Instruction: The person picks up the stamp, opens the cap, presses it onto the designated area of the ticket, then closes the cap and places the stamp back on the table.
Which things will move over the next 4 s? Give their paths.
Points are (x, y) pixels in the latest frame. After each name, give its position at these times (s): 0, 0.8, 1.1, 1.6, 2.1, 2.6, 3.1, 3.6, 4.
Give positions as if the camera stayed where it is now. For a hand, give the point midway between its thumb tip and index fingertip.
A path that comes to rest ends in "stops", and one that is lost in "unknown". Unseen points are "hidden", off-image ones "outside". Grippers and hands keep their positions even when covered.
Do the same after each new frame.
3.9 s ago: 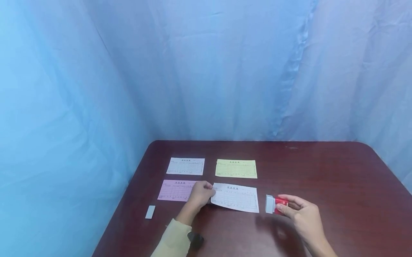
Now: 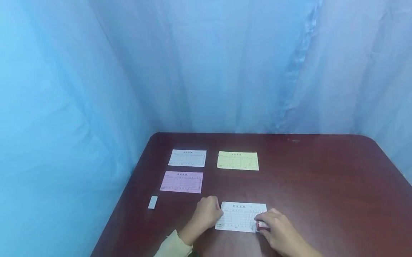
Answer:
red and grey stamp: (261, 225) (261, 224) (261, 224) (272, 209) (273, 209) (273, 211) (276, 212) stops
white paper ticket: (242, 217) (242, 215) (242, 217) (242, 211) (238, 194) (240, 187) stops
left hand: (221, 210) (222, 209) (224, 207) (223, 203) (221, 190) (223, 182) (220, 180) (219, 179) (223, 162)
right hand: (260, 224) (261, 225) (261, 222) (271, 208) (272, 208) (273, 209) (274, 210) (277, 210) (278, 210)

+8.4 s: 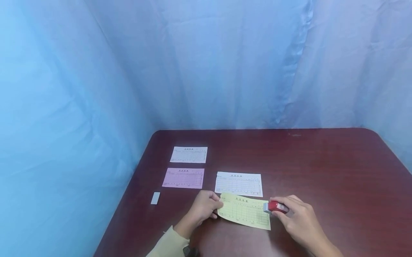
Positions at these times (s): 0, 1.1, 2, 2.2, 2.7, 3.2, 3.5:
red and grey stamp: (275, 207) (261, 221) (260, 222) (261, 221) (273, 208) (278, 204) (277, 205)
yellow paper ticket: (245, 211) (242, 213) (242, 213) (242, 213) (242, 212) (242, 200) (243, 191)
left hand: (225, 204) (219, 209) (219, 210) (220, 209) (223, 204) (224, 193) (224, 185)
right hand: (274, 205) (259, 219) (259, 221) (259, 220) (271, 207) (276, 203) (277, 204)

